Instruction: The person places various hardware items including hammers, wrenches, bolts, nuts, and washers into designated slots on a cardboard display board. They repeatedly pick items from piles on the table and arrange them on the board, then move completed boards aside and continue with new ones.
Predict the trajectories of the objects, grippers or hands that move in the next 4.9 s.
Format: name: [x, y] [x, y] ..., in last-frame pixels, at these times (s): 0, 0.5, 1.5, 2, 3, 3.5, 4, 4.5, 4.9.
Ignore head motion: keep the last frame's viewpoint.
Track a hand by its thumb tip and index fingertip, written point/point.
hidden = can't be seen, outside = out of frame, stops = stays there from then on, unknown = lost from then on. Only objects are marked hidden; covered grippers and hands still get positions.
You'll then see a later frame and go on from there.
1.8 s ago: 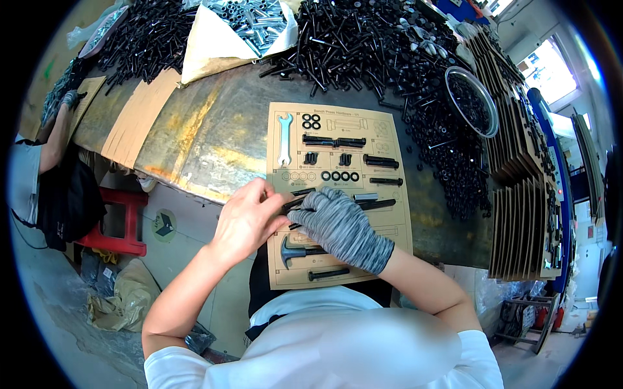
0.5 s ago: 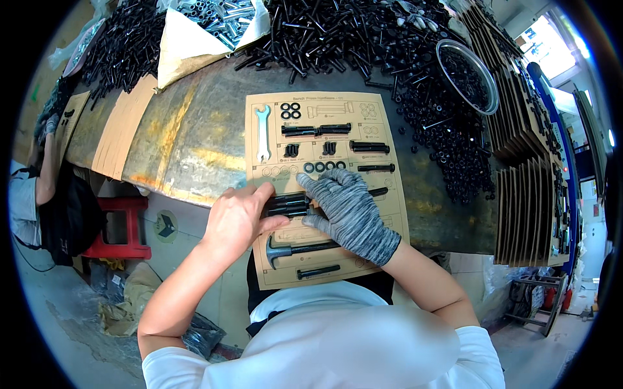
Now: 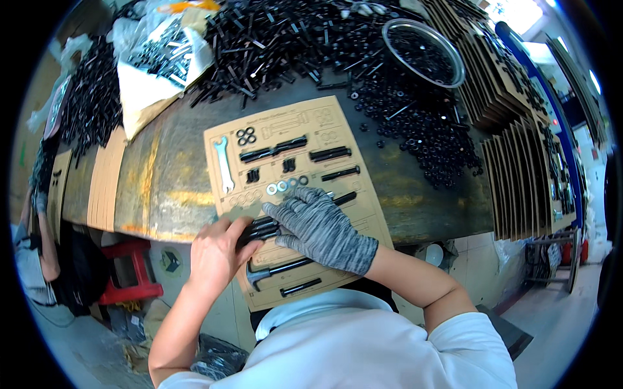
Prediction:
bunch of black nuts: hidden hidden [405, 179] [408, 183] [410, 188] [244, 172] [257, 193] [247, 195] [248, 195]
left hand: [255, 245]/[246, 222] [351, 137]/[355, 129] [395, 189]/[401, 172] [401, 188]/[405, 178] [397, 189]/[405, 183] [240, 179]/[246, 161] [255, 200]/[259, 187] [241, 210]/[239, 192] [226, 197]/[218, 186]
right hand: [281, 231]/[272, 201] [369, 146]/[370, 136] [399, 214]/[404, 204] [429, 208]/[436, 200] [429, 210]/[435, 194] [428, 201]/[438, 185] [433, 199]/[436, 189] [435, 203]/[437, 192] [425, 188]/[426, 177]

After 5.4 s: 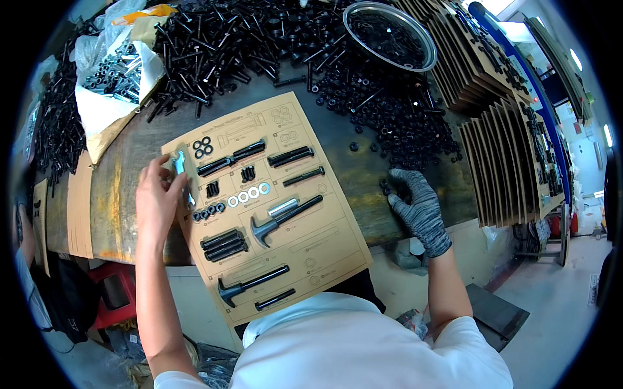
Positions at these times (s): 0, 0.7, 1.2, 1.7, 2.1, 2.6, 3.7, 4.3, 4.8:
bunch of black nuts: [391, 187] [389, 193] [386, 198] [389, 197] [372, 167] [280, 111] stops
left hand: [182, 176]/[169, 158] [180, 174]/[171, 156] [151, 192]/[144, 181] [265, 237]/[260, 223] [264, 239]/[262, 224] [267, 242]/[264, 227] [282, 50]/[289, 39] [218, 145]/[213, 136] [221, 146]/[216, 136]
right hand: [392, 200]/[395, 177] [383, 193]/[386, 180] [386, 218]/[378, 187] [388, 212]/[386, 193] [369, 173]/[363, 159] [285, 123]/[269, 108] [306, 64]/[315, 53] [253, 122]/[252, 108] [328, 52]/[325, 37]

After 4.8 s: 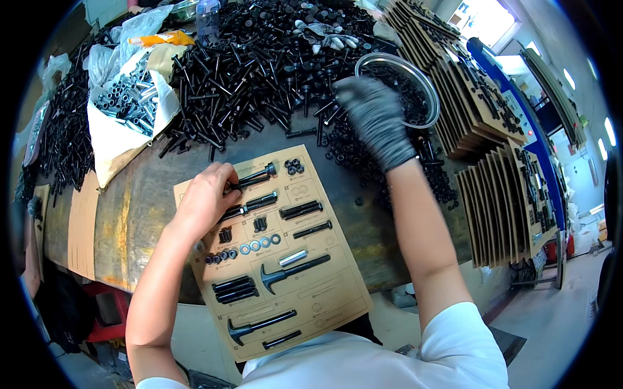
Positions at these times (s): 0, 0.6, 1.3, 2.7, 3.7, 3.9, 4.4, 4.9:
few black nuts: hidden hidden hidden [376, 217] [377, 217] [379, 220] [289, 288] [300, 305]
few black nuts: hidden hidden hidden [416, 230] [417, 230] [407, 232] [332, 192] [302, 188]
left hand: [233, 192]/[229, 182] [210, 199]/[206, 193] [329, 222]/[328, 208] [375, 225]/[378, 212] [372, 222]/[374, 211] [373, 227]/[374, 217] [296, 296]/[289, 282] [306, 314]/[299, 302]
right hand: [340, 107]/[337, 91] [405, 99]/[405, 92] [412, 229]/[417, 220] [402, 230]/[414, 218] [414, 228]/[416, 219] [398, 239]/[402, 225] [326, 195]/[322, 185] [300, 194]/[293, 183]

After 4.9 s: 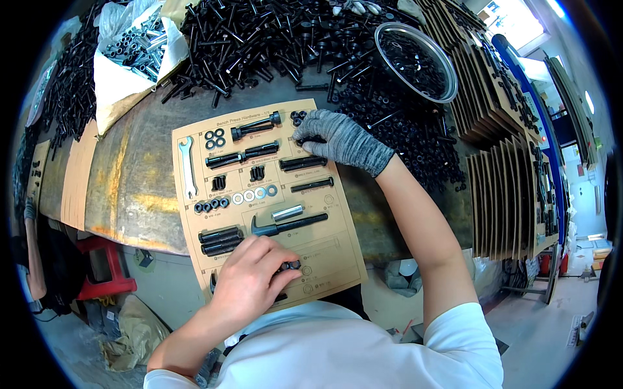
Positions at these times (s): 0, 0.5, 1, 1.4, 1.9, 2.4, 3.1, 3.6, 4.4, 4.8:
few black nuts: [290, 265] [311, 275] [303, 294] [307, 286] stops
silver spacer tube: hidden hidden hidden hidden hidden hidden [249, 257] [244, 252] [566, 174] [566, 174]
long black bolt: hidden hidden hidden hidden hidden [396, 129] [309, 248] stops
left hand: [296, 276]/[289, 261] [310, 283]/[311, 273] [305, 302]/[299, 292] [311, 297]/[300, 284] [140, 88]/[143, 81] [139, 58]/[143, 49] [233, 274]/[232, 269] [226, 266]/[224, 261] [191, 270]/[185, 252] [188, 266]/[180, 247]
right hand: [304, 149]/[297, 136] [331, 185]/[329, 170] [313, 277]/[310, 260] [315, 265]/[312, 247] [379, 133]/[369, 116] [394, 139]/[394, 129] [326, 249]/[325, 240] [315, 273]/[313, 259] [329, 203]/[333, 184] [334, 183]/[329, 171]

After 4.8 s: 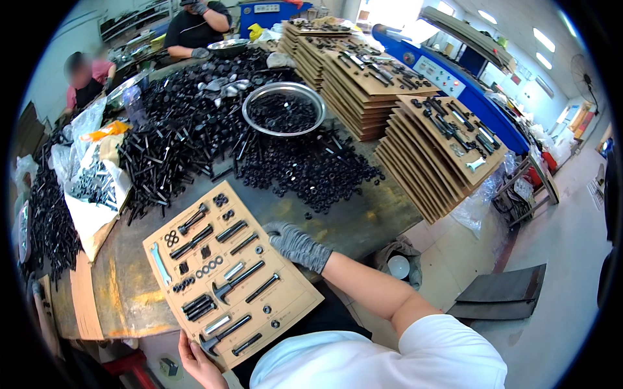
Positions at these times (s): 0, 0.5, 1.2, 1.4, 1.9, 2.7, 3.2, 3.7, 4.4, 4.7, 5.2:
cardboard hardware board: [226, 274] [212, 277] [299, 170] [380, 138] [455, 125] [451, 140] [450, 139] [455, 128] hidden hidden hidden
left hand: [191, 343]/[180, 331] [160, 343]/[153, 327] [158, 177]/[168, 160] [275, 97]/[280, 93] [408, 77]/[411, 78] [414, 94]/[419, 95] [407, 93]/[412, 93] [314, 121]/[324, 115] [189, 344]/[183, 334] [172, 357]/[165, 349] outside
right hand: [269, 237]/[263, 230] [266, 244]/[257, 234] [399, 166]/[385, 152] [463, 158]/[452, 145] [510, 165]/[507, 156] [499, 180]/[497, 173] [501, 178]/[495, 171] [528, 195]/[533, 185] [255, 285]/[249, 280] [243, 285]/[238, 280] [225, 288]/[220, 284]

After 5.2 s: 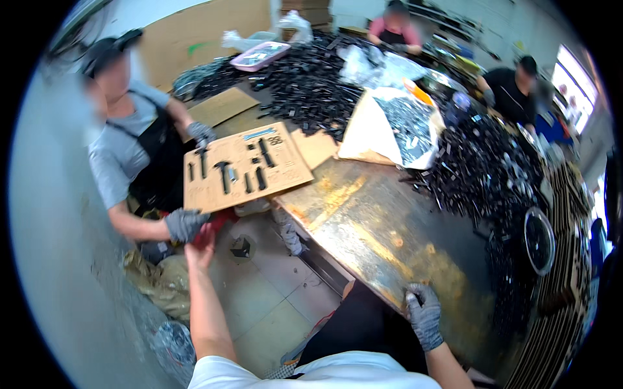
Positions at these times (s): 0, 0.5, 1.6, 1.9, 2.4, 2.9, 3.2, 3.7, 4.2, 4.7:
cardboard hardware board: [245, 167] [264, 190] [365, 265] [394, 277] [418, 292] [425, 291] stops
bunch of black nuts: hidden hidden hidden hidden hidden [496, 317] [488, 315] [487, 319] [483, 321] [480, 324]
left hand: [191, 231]/[197, 225] [209, 217]/[216, 202] [335, 322]/[325, 303] [361, 338]/[360, 348] [365, 281]/[363, 280] [476, 318]/[487, 303] [470, 306]/[482, 294] [448, 278]/[454, 270] [478, 318]/[486, 310] [481, 310]/[483, 304]
right hand: [409, 296]/[410, 290] [405, 297]/[405, 291] [380, 340]/[373, 338] [423, 342]/[417, 344] [452, 347]/[448, 350] [494, 320]/[501, 315] [485, 321]/[488, 314] [487, 328]/[493, 319] [478, 329]/[487, 320] [491, 322]/[496, 317]

